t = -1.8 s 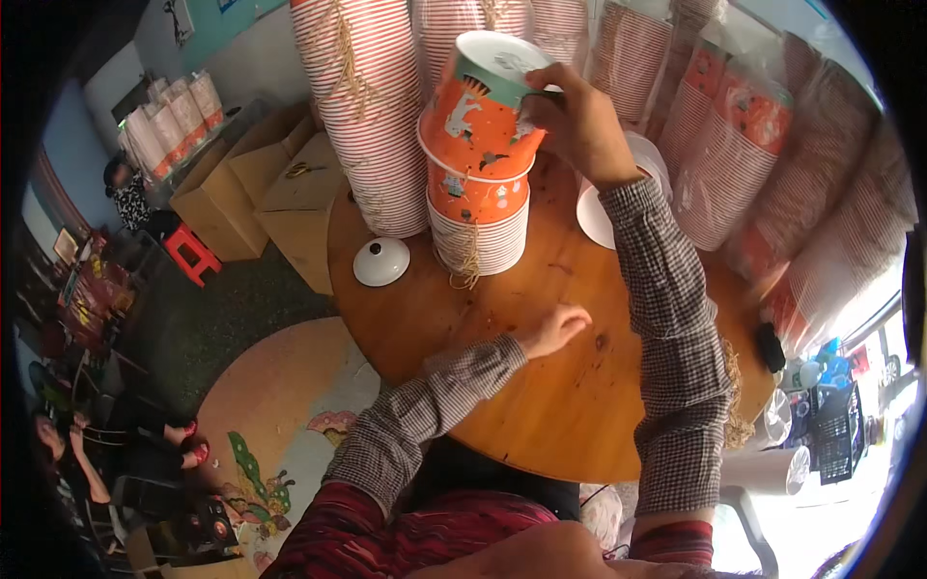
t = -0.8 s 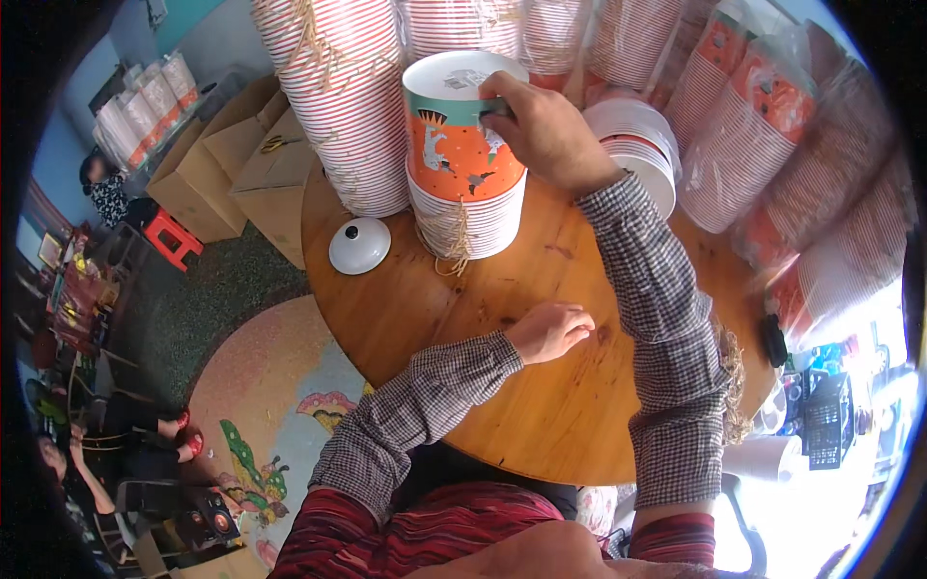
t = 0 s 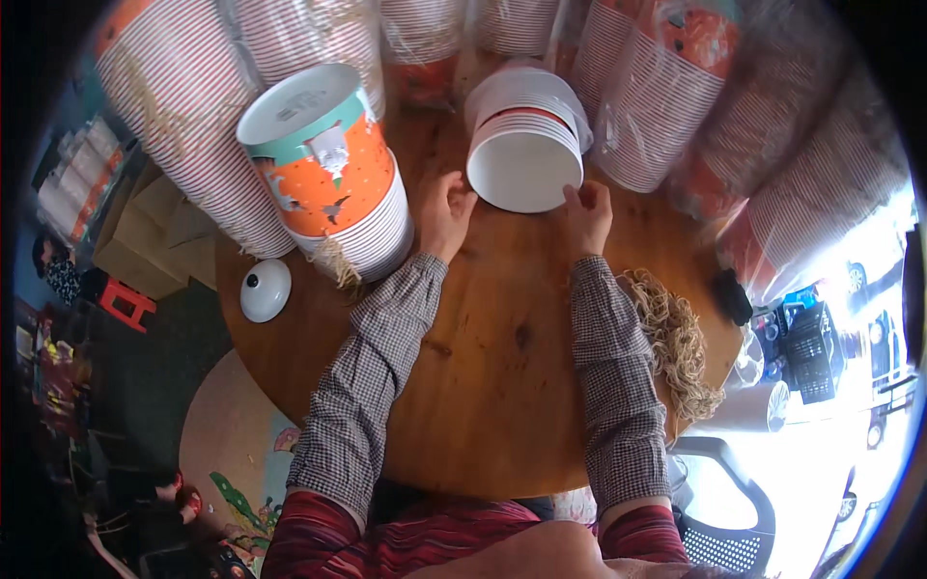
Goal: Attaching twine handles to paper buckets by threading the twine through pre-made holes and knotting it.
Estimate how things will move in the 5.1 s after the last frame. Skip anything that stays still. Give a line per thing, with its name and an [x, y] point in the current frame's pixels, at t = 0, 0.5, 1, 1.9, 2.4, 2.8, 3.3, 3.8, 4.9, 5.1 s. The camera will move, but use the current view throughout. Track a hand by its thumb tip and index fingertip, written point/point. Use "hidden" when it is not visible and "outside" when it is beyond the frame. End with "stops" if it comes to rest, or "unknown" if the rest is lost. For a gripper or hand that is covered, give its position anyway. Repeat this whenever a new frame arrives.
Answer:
orange Halloween paper bucket: [524, 166] [534, 173] [493, 193] [491, 232] stops
pile of twine pieces: [671, 345] [671, 345] [671, 345] [630, 355] [652, 295] [670, 281] [677, 283] [690, 294] [672, 296] [672, 296]
single twine strand: hidden hidden hidden hidden hidden hidden hidden [517, 380] [559, 339] [559, 341]
left hand: [475, 191]/[462, 174] [483, 187]/[474, 181] [455, 226]/[455, 216] [497, 300]/[500, 255] [520, 329]/[535, 312] [588, 312]/[600, 302] [604, 341]/[603, 340] [433, 394]/[437, 402] [457, 320]/[455, 343] [472, 326]/[462, 341]
right hand: [570, 186]/[582, 185] [579, 192]/[590, 189] [559, 221]/[554, 203] [673, 341]/[683, 319] [643, 263]/[649, 248] [621, 271]/[623, 261] [614, 274]/[617, 261] [646, 259]/[648, 248] [487, 339]/[486, 341] [482, 344]/[485, 339]

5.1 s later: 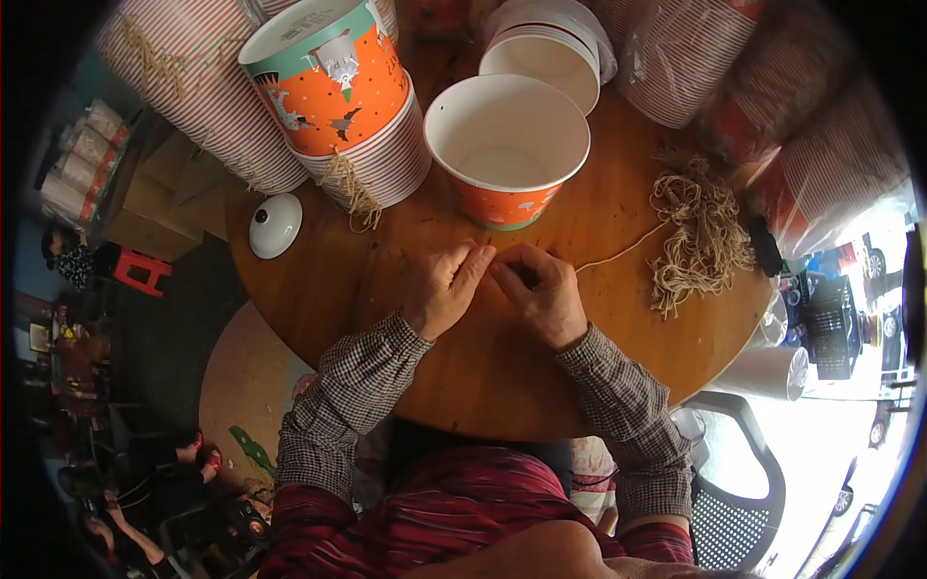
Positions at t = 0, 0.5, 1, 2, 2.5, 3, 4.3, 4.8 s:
orange Halloween paper bucket: [507, 149] [507, 149] [507, 149] [509, 148] [525, 159] [526, 159] [496, 153] [488, 135]
single twine strand: [582, 268] [586, 267] [591, 266] [571, 273] [559, 269] [557, 270] [606, 263] [622, 256]
left hand: [489, 249]/[477, 267] [487, 251]/[484, 248] [486, 251]/[485, 247] [498, 209]/[504, 188] [515, 227]/[516, 217] [516, 233]/[515, 227] [535, 237]/[541, 232] [543, 209]/[552, 194]
right hand: [499, 269]/[503, 264] [506, 263]/[510, 252] [511, 263]/[518, 259] [578, 206]/[570, 205] [547, 222]/[544, 225] [543, 223]/[542, 225] [537, 233]/[540, 218] [557, 222]/[557, 215]

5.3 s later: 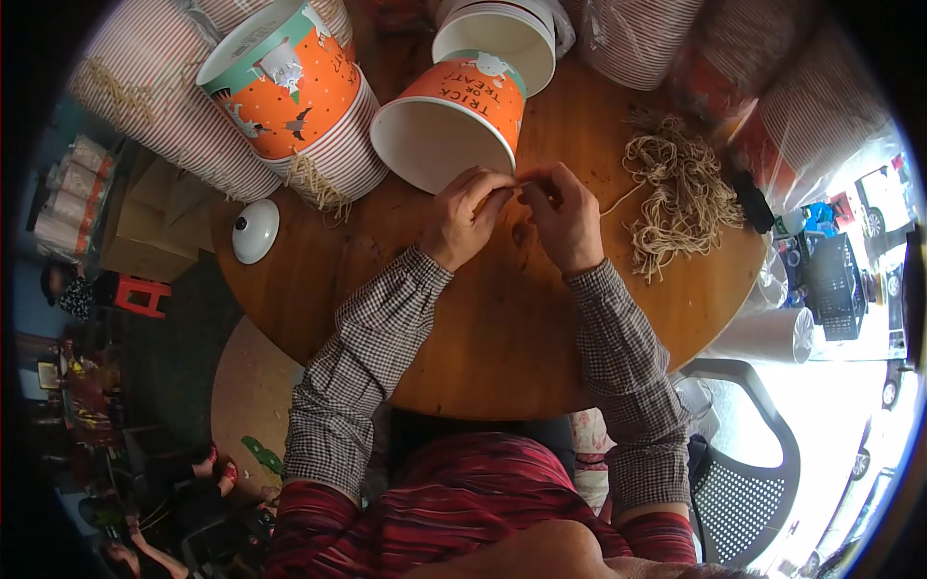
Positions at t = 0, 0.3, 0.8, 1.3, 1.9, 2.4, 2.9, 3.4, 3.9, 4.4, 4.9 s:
orange Halloween paper bucket: [452, 123] [442, 122] [451, 123] [445, 126] [437, 141] [483, 115] [421, 283] [424, 490] [468, 517] [455, 512] [440, 517]
single twine strand: [601, 213] [595, 213] [533, 213] [534, 210] [591, 201] [575, 204] [505, 340] [519, 442] [516, 449] [518, 505] [511, 507]
left hand: [512, 190]/[515, 180] [507, 183]/[505, 175] [500, 180]/[502, 181] [502, 193]/[503, 184] [483, 179]/[496, 166] [493, 185]/[507, 178] [445, 349]/[457, 346] [484, 530]/[487, 526] [520, 508]/[521, 500] [510, 507]/[516, 497] [485, 522]/[496, 514]
right hand: [532, 185]/[532, 178] [519, 194]/[515, 201] [535, 183]/[539, 179] [525, 187]/[520, 182] [514, 190]/[513, 187] [491, 216]/[488, 216] [525, 315]/[495, 318] [502, 488]/[528, 475] [512, 453]/[515, 432] [534, 503]/[517, 491] [516, 517]/[513, 510]

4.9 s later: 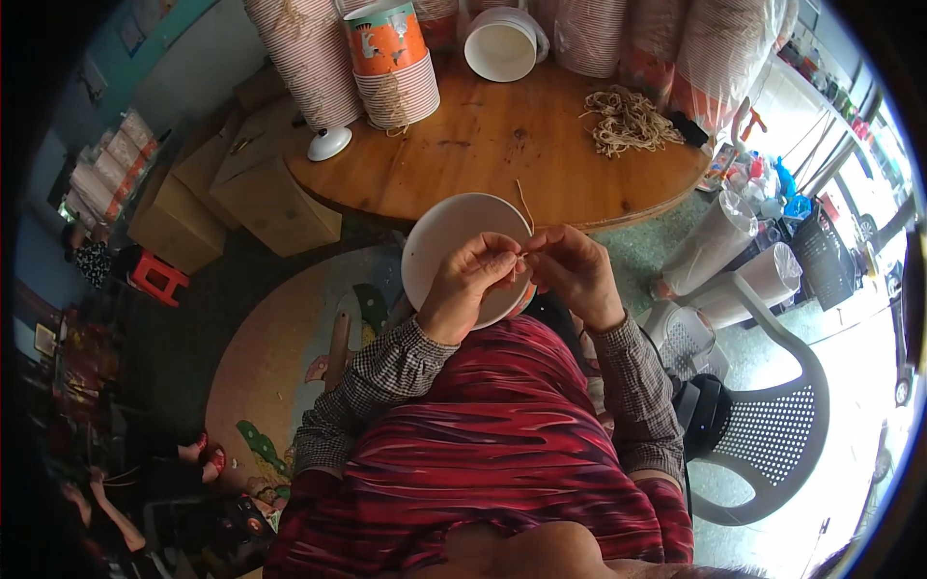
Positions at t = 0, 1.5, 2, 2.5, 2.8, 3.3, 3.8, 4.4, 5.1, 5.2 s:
orange Halloween paper bucket: [466, 261] [482, 260] [480, 281] [485, 276] [485, 275] [490, 271] [490, 270] [481, 269] stops
single twine strand: [530, 229] [533, 243] [531, 241] [535, 247] [543, 261] [539, 252] [540, 251] [538, 257] stops
left hand: [509, 252]/[518, 252] [527, 248]/[528, 255] [517, 226]/[518, 237] [526, 251]/[531, 250] [531, 256]/[533, 259] [527, 248]/[532, 250] [526, 250]/[533, 252] [523, 241]/[529, 240] [545, 259]/[545, 235] [541, 251]/[542, 231]
right hand: [536, 258]/[532, 244] [543, 261]/[532, 230] [535, 272]/[525, 248] [544, 254]/[541, 231] [548, 246]/[547, 229] [551, 267]/[550, 249] [549, 258]/[553, 252] [561, 266]/[563, 259] [547, 252]/[548, 245] [552, 249]/[548, 244]

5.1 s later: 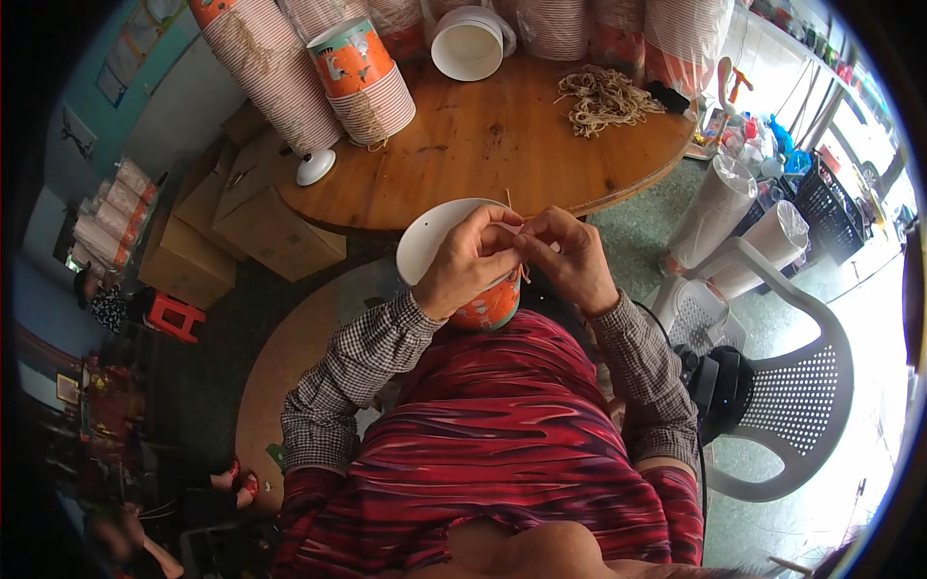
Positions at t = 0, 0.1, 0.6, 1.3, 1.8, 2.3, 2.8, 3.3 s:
single twine strand: [521, 253] [521, 249] [523, 264] [526, 284] [532, 285] [533, 285] [523, 257] [522, 237]
left hand: [522, 248]/[521, 225] [518, 241]/[517, 222] [507, 238]/[506, 227] [507, 247]/[507, 240] [503, 237]/[516, 244] [508, 236]/[521, 242] [496, 226]/[503, 230] [493, 222]/[498, 229]
right hand: [525, 242]/[525, 235] [529, 238]/[525, 233] [522, 248]/[525, 248] [525, 250]/[528, 247] [523, 253]/[526, 243] [531, 249]/[530, 240] [532, 247]/[533, 243] [545, 244]/[545, 244]

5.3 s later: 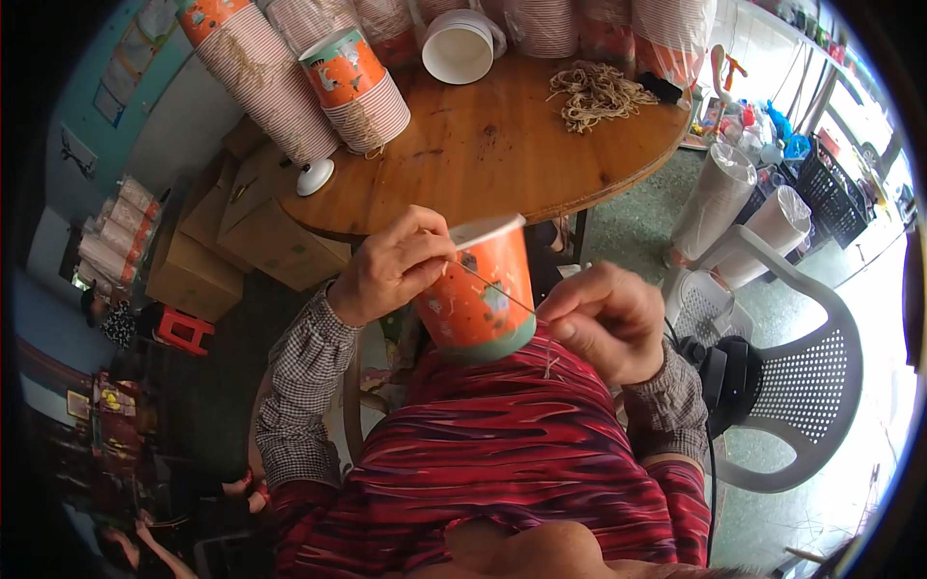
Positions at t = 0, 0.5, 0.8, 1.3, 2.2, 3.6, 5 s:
orange Halloween paper bucket: [475, 289] [496, 291] [478, 282] [505, 256] [484, 278] [509, 293] [459, 281]
single twine strand: [501, 291] [483, 322] [460, 272] [432, 265] [451, 270] [358, 408] [447, 320]
left hand: [446, 260]/[455, 253] [464, 290]/[458, 281] [418, 249]/[426, 240] [455, 260]/[463, 244] [444, 285]/[458, 285] [205, 510]/[213, 524] [423, 291]/[413, 285]
right hand: [554, 323]/[546, 310] [514, 395]/[498, 385] [534, 335]/[520, 319] [504, 263]/[490, 245] [482, 245]/[470, 233] [470, 267]/[476, 259] [458, 296]/[454, 295]

